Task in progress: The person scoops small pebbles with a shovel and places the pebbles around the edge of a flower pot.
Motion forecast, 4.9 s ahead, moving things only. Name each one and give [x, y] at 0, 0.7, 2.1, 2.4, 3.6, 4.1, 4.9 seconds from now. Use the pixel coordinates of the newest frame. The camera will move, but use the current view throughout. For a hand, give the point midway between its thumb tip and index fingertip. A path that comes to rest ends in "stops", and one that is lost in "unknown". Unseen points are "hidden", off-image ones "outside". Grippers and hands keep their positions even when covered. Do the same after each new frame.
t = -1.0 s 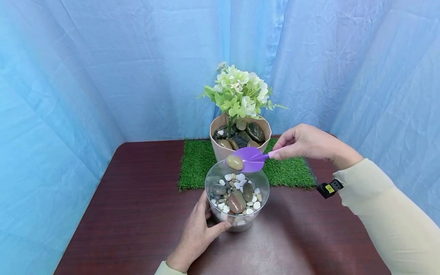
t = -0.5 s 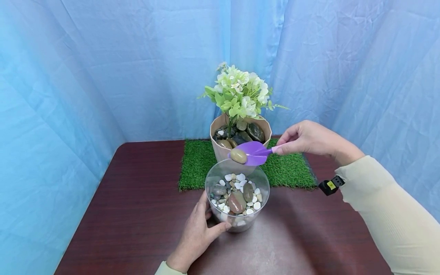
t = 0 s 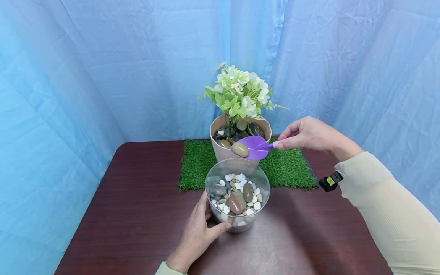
purple plastic shovel: [256, 147] [257, 139] [258, 137] [259, 137] [253, 155] [250, 168] [249, 179]
tan oval pebble: [240, 150] [241, 141] [233, 144] stops
right hand: [279, 145] [278, 138] [282, 136] [282, 137] [277, 151] [273, 163] [270, 172]

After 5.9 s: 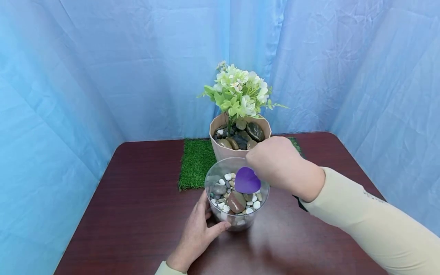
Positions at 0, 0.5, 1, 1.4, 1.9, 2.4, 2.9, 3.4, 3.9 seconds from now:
purple plastic shovel: [247, 180] [240, 188] [242, 187] [246, 185] [249, 185] [248, 186] [247, 189] [242, 190] [237, 192]
large reddish-brown pebble: [236, 202] [236, 202] [237, 204] [236, 205] [236, 206] [235, 207] [231, 207] [223, 202] [223, 203]
right hand: [265, 162] [245, 175] [249, 174] [260, 166] [272, 170] [269, 176] [267, 177] [261, 180] [254, 184]

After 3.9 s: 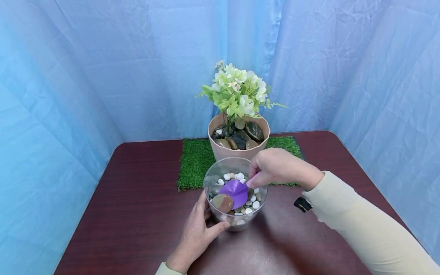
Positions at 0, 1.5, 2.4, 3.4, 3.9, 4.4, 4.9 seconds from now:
purple plastic shovel: [236, 192] [235, 191] [235, 186] [244, 166] [254, 152] [261, 141] [264, 137]
large reddish-brown pebble: [222, 203] [221, 196] [219, 191] [227, 168] [237, 152] [244, 141] [248, 135]
right hand: [253, 184] [253, 183] [253, 180] [264, 164] [274, 150] [280, 141] [282, 137]

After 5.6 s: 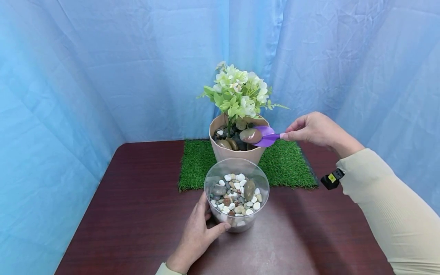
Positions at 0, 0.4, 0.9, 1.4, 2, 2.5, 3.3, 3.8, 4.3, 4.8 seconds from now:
purple plastic shovel: [266, 137] [266, 136] [266, 136] [266, 136] [265, 136] [265, 135] [262, 135] [263, 132] [265, 131] [258, 144]
large reddish-brown pebble: [250, 136] [251, 136] [251, 136] [250, 136] [248, 138] [248, 138] [238, 146] stops

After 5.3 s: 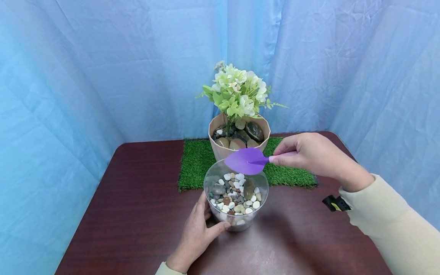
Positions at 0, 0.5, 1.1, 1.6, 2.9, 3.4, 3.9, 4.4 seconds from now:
purple plastic shovel: [249, 161] [245, 176] [244, 182] [243, 185] [237, 190] [234, 192] stops
right hand: [274, 161] [267, 175] [265, 181] [267, 182] [256, 185] [250, 188] stops

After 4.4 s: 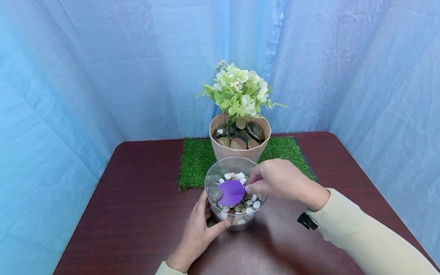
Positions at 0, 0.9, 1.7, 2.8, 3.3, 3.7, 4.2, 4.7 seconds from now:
purple plastic shovel: [232, 192] [236, 183] [240, 167] [243, 142] [241, 138] [238, 137] [235, 136] [234, 135]
gray pebble: [215, 194] [216, 183] [220, 165] [226, 138] [224, 133] [223, 132] stops
right hand: [248, 188] [255, 183] [261, 169] [262, 145] [258, 141] [254, 139] [250, 139] [248, 138]

